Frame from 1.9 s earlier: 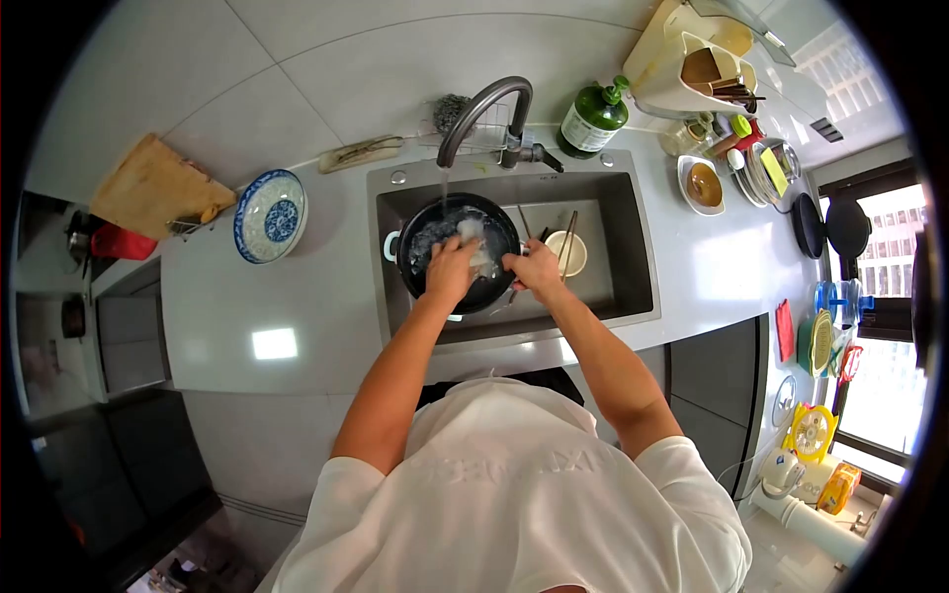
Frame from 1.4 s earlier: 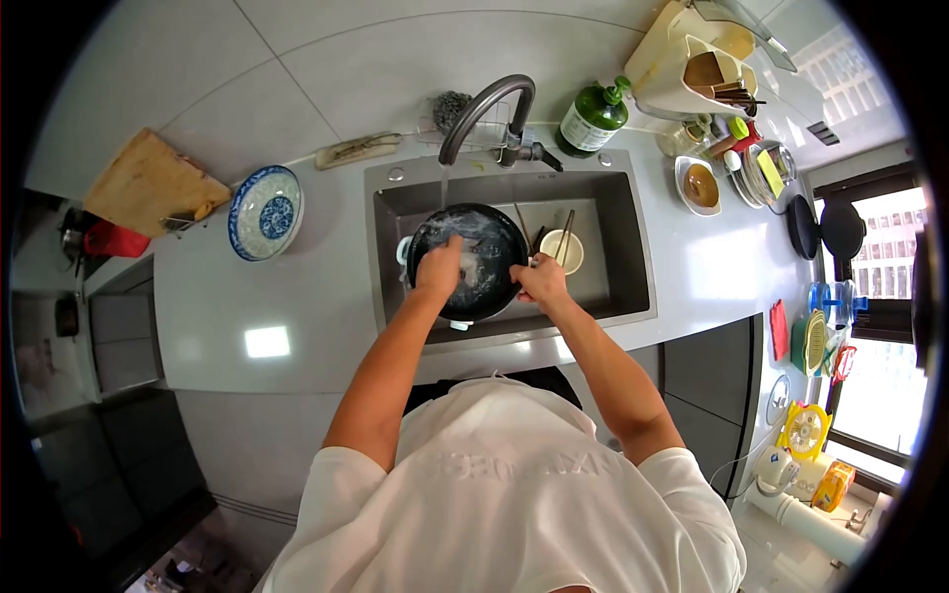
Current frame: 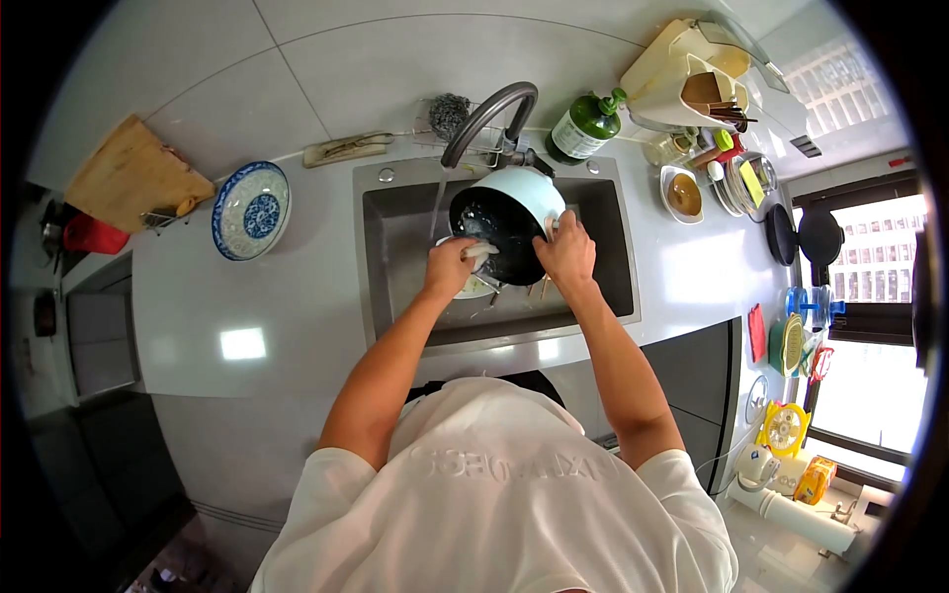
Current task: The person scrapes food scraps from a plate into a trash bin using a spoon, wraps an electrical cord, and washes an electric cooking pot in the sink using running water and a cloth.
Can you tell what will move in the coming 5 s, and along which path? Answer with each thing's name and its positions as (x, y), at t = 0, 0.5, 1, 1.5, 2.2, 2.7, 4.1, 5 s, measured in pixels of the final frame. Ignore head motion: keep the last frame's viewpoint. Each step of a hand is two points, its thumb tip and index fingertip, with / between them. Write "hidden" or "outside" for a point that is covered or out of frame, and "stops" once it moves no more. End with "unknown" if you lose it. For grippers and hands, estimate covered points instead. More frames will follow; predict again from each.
light blue electric cooking pot: (506, 225) (520, 216) (486, 248) (484, 273) (452, 292) (440, 283) (396, 249) (392, 243)
white and purple dishcloth: (477, 251) (470, 256) (513, 256) (497, 298) (460, 308) (433, 303) (369, 258) (379, 226)
left hand: (472, 258)/(475, 240) (470, 259)/(469, 242) (505, 273)/(522, 257) (476, 306)/(501, 301) (379, 287)/(389, 293) (371, 275)/(385, 282) (336, 238)/(345, 250) (342, 206)/(349, 204)
right hand: (540, 240)/(562, 226) (544, 247)/(570, 227) (535, 278)/(545, 284) (530, 299)/(541, 304) (507, 286)/(511, 284) (437, 310)/(432, 293) (378, 270)/(368, 256) (384, 237)/(381, 233)

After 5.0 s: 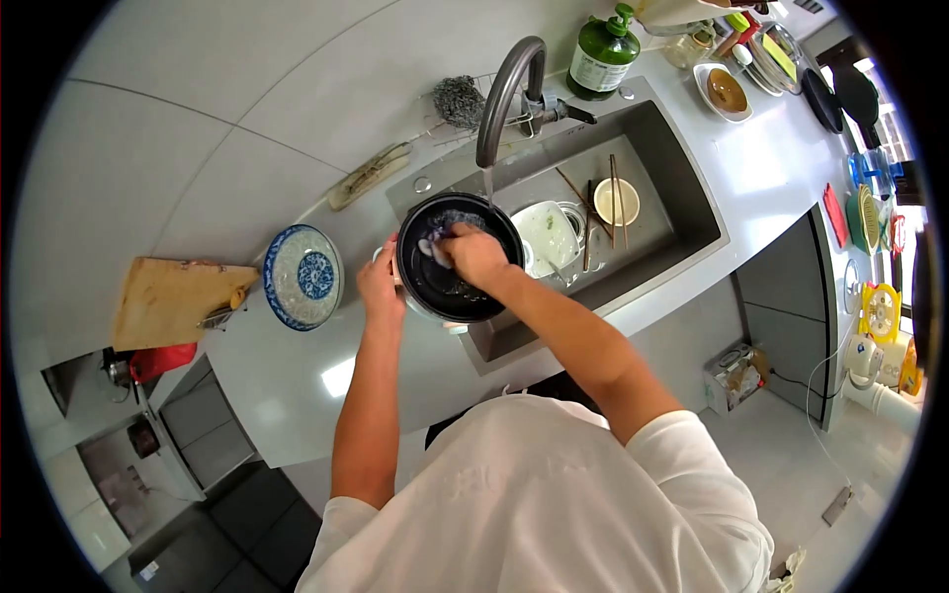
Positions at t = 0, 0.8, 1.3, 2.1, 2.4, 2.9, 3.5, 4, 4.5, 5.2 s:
white and purple dishcloth: (437, 243) (450, 290) (461, 278) (474, 284) (471, 273) (463, 283) (478, 265) (457, 290) (461, 288) (449, 252)
left hand: (390, 243)/(396, 236) (392, 238)/(398, 237) (407, 231)/(411, 228) (415, 227)/(420, 226) (419, 226)/(422, 223) (409, 230)/(414, 225) (413, 230)/(417, 228) (403, 237)/(409, 232) (410, 234)/(414, 231) (377, 249)/(387, 241)
right hand: (447, 253)/(442, 249) (463, 289)/(457, 287) (471, 275)/(470, 275) (481, 281)/(473, 273) (477, 274)/(479, 271) (475, 292)/(475, 293) (483, 286)/(480, 282) (474, 305)/(465, 302) (474, 286)/(464, 281) (460, 264)/(453, 251)

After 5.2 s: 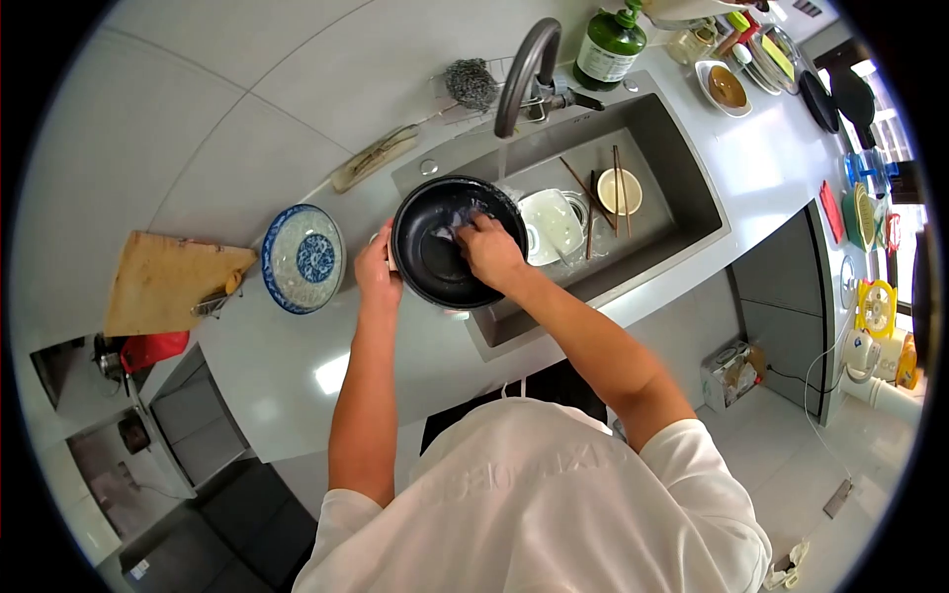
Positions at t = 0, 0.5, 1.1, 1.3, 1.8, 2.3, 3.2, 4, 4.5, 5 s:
light blue electric cooking pot: (458, 242) (465, 252) (504, 231) (519, 226) (500, 241) (430, 266) (418, 276) (422, 283) (423, 288) (431, 292)
white and purple dishcloth: (461, 225) (449, 261) (525, 252) (525, 252) (525, 252) (401, 282) (390, 298) (393, 332) (402, 339) (410, 337)
left hand: (385, 226)/(394, 218) (400, 219)/(405, 216) (430, 209)/(438, 202) (442, 211)/(449, 204) (425, 235)/(431, 227) (359, 294)/(365, 282) (347, 293)/(357, 282) (347, 292)/(359, 284) (346, 295)/(359, 288) (354, 293)/(367, 291)
right hand: (468, 243)/(462, 230) (475, 275)/(468, 263) (524, 217)/(523, 202) (582, 147)/(598, 116) (532, 230)/(519, 212) (437, 271)/(422, 260) (435, 280)/(430, 266) (433, 312)/(429, 298) (441, 319)/(444, 313) (451, 310)/(440, 300)

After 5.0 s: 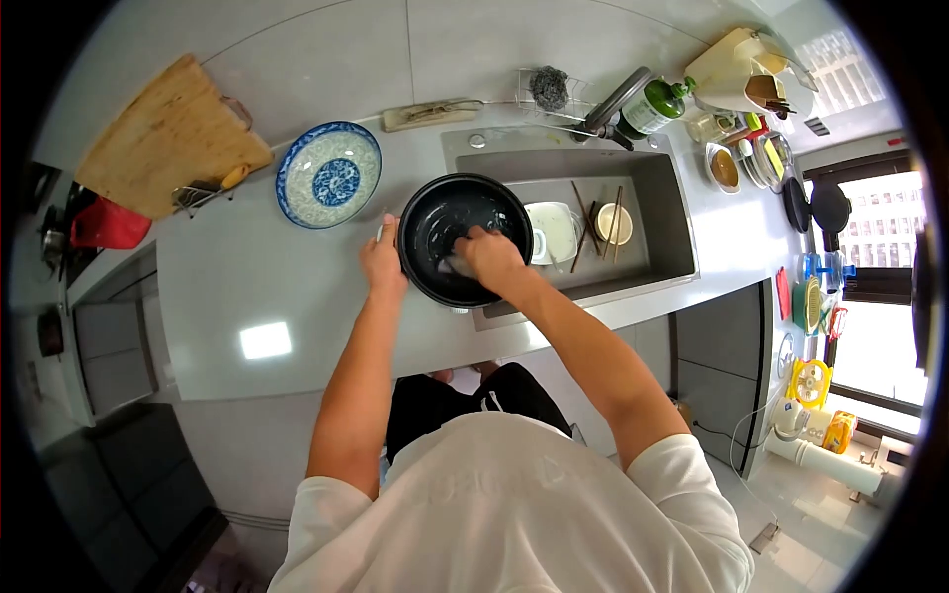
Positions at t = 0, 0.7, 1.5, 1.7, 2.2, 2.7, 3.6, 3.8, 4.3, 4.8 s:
white and purple dishcloth: (458, 262) (436, 246) (443, 204) (473, 186) (443, 253) (460, 274) (451, 231) (468, 212) (474, 225) (469, 237)
right hand: (476, 264)/(467, 252) (438, 263)/(428, 259) (438, 195)/(449, 189) (472, 178)/(481, 185) (425, 256)/(428, 249) (458, 282)/(456, 281) (452, 249)/(446, 246) (479, 230)/(470, 224) (484, 241)/(473, 233) (474, 247)/(477, 242)

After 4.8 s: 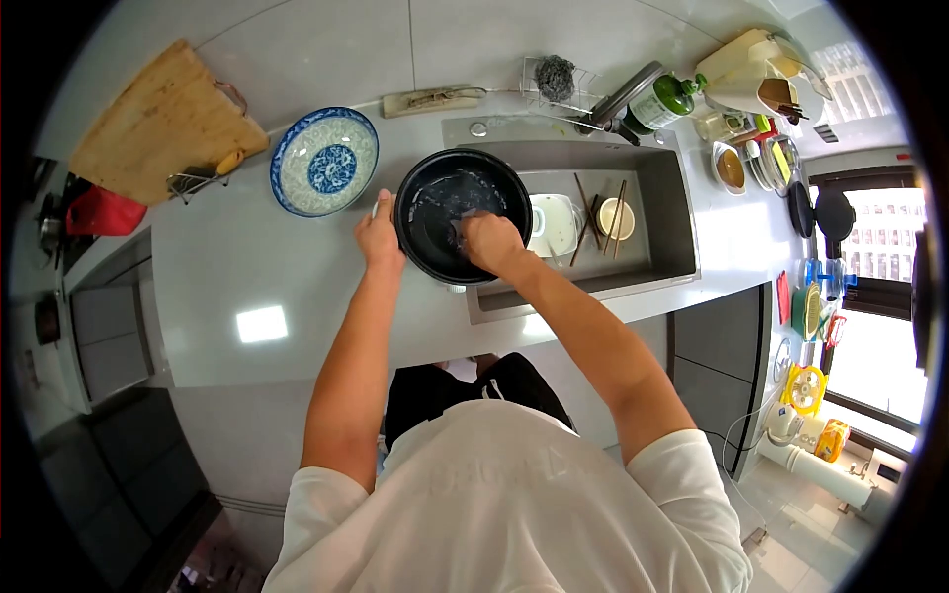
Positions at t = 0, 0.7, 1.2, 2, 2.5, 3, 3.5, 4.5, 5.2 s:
light blue electric cooking pot: (463, 216) (466, 219) (468, 221) (470, 217) (481, 220) (523, 220) (558, 207) (556, 203) (566, 199)
white and purple dishcloth: (466, 230) (472, 224) (455, 227) (481, 205) (490, 224) (493, 201) (535, 226) (530, 229) (576, 213)
left hand: (384, 192)/(394, 198) (385, 193)/(398, 199) (388, 193)/(401, 198) (391, 194)/(402, 201) (405, 186)/(414, 195) (452, 184)/(461, 188) (507, 171)/(510, 176) (494, 187)/(493, 191) (554, 185)/(543, 175)
right hand: (472, 239)/(475, 234) (478, 238)/(479, 227) (464, 251)/(453, 235) (490, 241)/(478, 208) (501, 243)/(480, 225) (498, 224)/(486, 201) (558, 240)/(543, 229) (548, 237)/(545, 231) (591, 208)/(583, 197)

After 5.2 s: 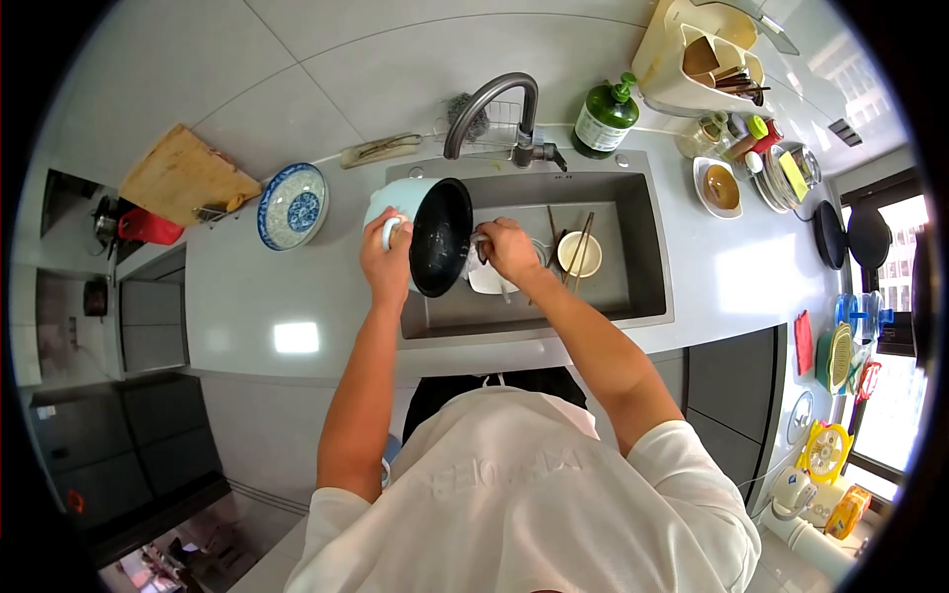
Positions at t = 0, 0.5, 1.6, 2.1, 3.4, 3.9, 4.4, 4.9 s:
light blue electric cooking pot: (423, 236) (407, 220) (470, 216) (482, 230) (497, 216) (510, 248) (503, 268) (509, 270)
white and purple dishcloth: (480, 248) (515, 228) (520, 144) (497, 132) stops
left hand: (404, 224)/(398, 216) (416, 216)/(411, 211) (406, 213)/(408, 211) (413, 220)/(421, 219) (426, 225)/(438, 236) (449, 266)/(456, 261) (443, 276)/(447, 288) (440, 258)/(452, 279)
right hand: (488, 242)/(481, 232) (521, 226)/(513, 210) (530, 140)/(531, 135) (525, 213)/(532, 212) (542, 191)/(568, 165) (550, 194)/(555, 201) (550, 207)/(562, 230) (571, 216)/(577, 240)

